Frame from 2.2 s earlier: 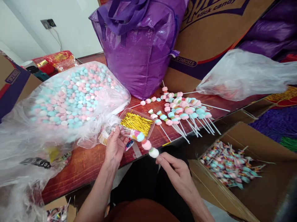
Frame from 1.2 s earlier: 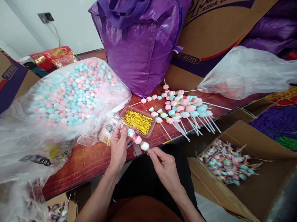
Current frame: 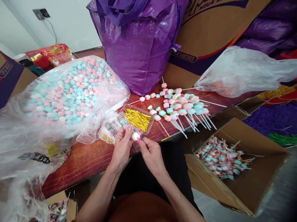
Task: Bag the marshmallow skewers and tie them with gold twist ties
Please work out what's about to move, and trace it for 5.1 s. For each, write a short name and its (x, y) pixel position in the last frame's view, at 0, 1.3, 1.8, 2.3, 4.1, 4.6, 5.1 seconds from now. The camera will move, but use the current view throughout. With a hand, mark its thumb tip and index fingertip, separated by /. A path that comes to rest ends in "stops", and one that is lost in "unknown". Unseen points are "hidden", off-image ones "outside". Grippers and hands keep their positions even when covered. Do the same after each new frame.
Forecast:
marshmallow skewer: (129, 129) (103, 125) (116, 123) (118, 121) (130, 119) (132, 120) (131, 124)
clear printed candy bag: (129, 128) (102, 124) (116, 122) (118, 120) (130, 118) (132, 119) (131, 123)
gold twist tie: hidden hidden hidden (139, 119) (129, 131) (128, 133) (129, 135)
left hand: (132, 126)/(133, 126) (113, 135)/(118, 132) (117, 131)/(117, 139) (122, 129)/(119, 133) unknown
right hand: (139, 140)/(142, 151) (120, 140)/(122, 151) (144, 118)/(142, 118) (139, 121)/(137, 121) (130, 131)/(129, 136) (130, 134)/(132, 137) (133, 136)/(131, 141)

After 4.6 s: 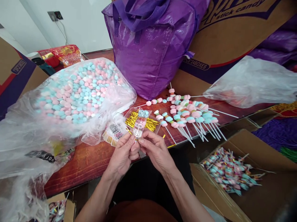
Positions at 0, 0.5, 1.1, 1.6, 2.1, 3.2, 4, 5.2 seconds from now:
marshmallow skewer: (140, 125) (139, 128) (137, 127) (139, 127) (138, 138) hidden hidden hidden
clear printed candy bag: (141, 124) (139, 127) (138, 126) (139, 126) (138, 137) hidden hidden hidden
gold twist tie: (135, 138) (136, 140) (137, 142) (142, 147) hidden hidden hidden hidden
marshmallow skewer: (157, 101) (157, 101) (157, 101) (157, 101) (157, 101) (157, 101) (157, 101) (165, 126)
clear printed candy bag: hidden hidden hidden hidden hidden (139, 145) (140, 136) (123, 134)
left hand: (138, 136)/(137, 138) (138, 140)/(136, 139) (137, 139)/(134, 144) (141, 140)/(137, 141) (125, 140)/(135, 148) (139, 139)/(136, 142) (139, 131)/(136, 135) (120, 126)/(121, 132)
right hand: (138, 139)/(140, 142) (141, 142)/(139, 147) (139, 140)/(141, 146) (145, 144)/(138, 145) (142, 147)/(139, 152) (146, 149)/(143, 147) (151, 134)/(153, 148) (192, 123)/(195, 123)

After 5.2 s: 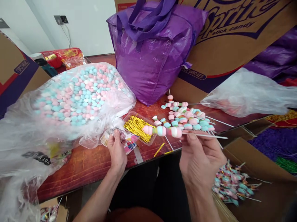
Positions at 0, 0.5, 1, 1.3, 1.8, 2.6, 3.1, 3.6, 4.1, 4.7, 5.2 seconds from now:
marshmallow skewer: (162, 131) (157, 144) (154, 143) (142, 141) (140, 142) (126, 137) (125, 139) (123, 130) (132, 132) (130, 131) (127, 131)
clear printed candy bag: (122, 138) (124, 138) (128, 138) (127, 138) (127, 137) (125, 136) (124, 137) (123, 129) (133, 131) (131, 130) (128, 130)
left hand: (118, 130)/(119, 136) (119, 131)/(119, 139) (121, 132)/(122, 137) (121, 133)/(121, 134) (121, 131)/(122, 133) (130, 135)/(131, 135) (134, 143)/(137, 141) (125, 143)/(123, 148) (134, 146)/(130, 146) (130, 142)/(125, 142) (128, 143)/(122, 142)
right hand: (188, 131)/(192, 131) (184, 145)/(183, 144) (179, 146)/(180, 145) (164, 149)/(165, 147) (159, 149)/(161, 149) (144, 154)/(139, 154) unknown

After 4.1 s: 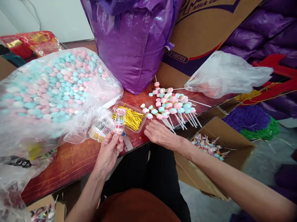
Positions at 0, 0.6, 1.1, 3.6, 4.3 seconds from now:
left hand: (121, 135)/(118, 136) (118, 132)/(113, 133) (116, 133)/(111, 133) (123, 133)/(118, 134) (119, 131)/(115, 133)
right hand: (147, 131)/(149, 135) (148, 136)/(148, 139) (143, 137)/(145, 140) (125, 142)/(127, 144) (133, 143)/(136, 148)

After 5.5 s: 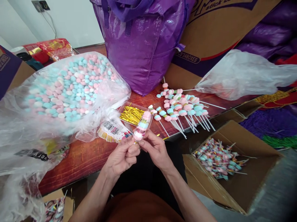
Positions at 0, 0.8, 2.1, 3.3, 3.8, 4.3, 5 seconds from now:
marshmallow skewer: (142, 126) (138, 122) (172, 134) hidden hidden hidden hidden
clear printed candy bag: (143, 125) (138, 121) (173, 133) hidden hidden hidden hidden
clear printed candy bag: hidden hidden hidden (136, 134) (142, 136) (142, 128) (131, 123)
left hand: (138, 139)/(133, 142) (138, 137)/(135, 138) (166, 145)/(167, 147) (134, 133)/(132, 141) (144, 129)/(141, 133) (138, 122)/(134, 126) (125, 118)/(125, 121)

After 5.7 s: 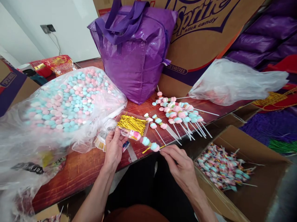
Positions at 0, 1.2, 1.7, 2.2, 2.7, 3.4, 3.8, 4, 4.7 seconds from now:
marshmallow skewer: (144, 141) (139, 141) (136, 141) (131, 141) (130, 138) (129, 137) (125, 133) (122, 135) (110, 132)
clear printed candy bag: (123, 132) (122, 134) (123, 135) (125, 134) (125, 134) (128, 135) (124, 131) (121, 134) (110, 131)
left hand: (120, 127)/(121, 129) (122, 130)/(121, 134) (121, 130)/(121, 134) (128, 133)/(129, 134) (129, 133)/(130, 134) (133, 137)/(136, 140) (134, 140)/(137, 142) (132, 143)/(136, 144) (112, 140)/(113, 147)
right hand: (163, 152)/(159, 153) (154, 152)/(151, 153) (152, 152)/(148, 152) (145, 154)/(141, 158) (142, 150)/(140, 156) (141, 147)/(138, 152) (137, 154)/(139, 167) (133, 152)/(133, 159) (127, 114)/(128, 112)

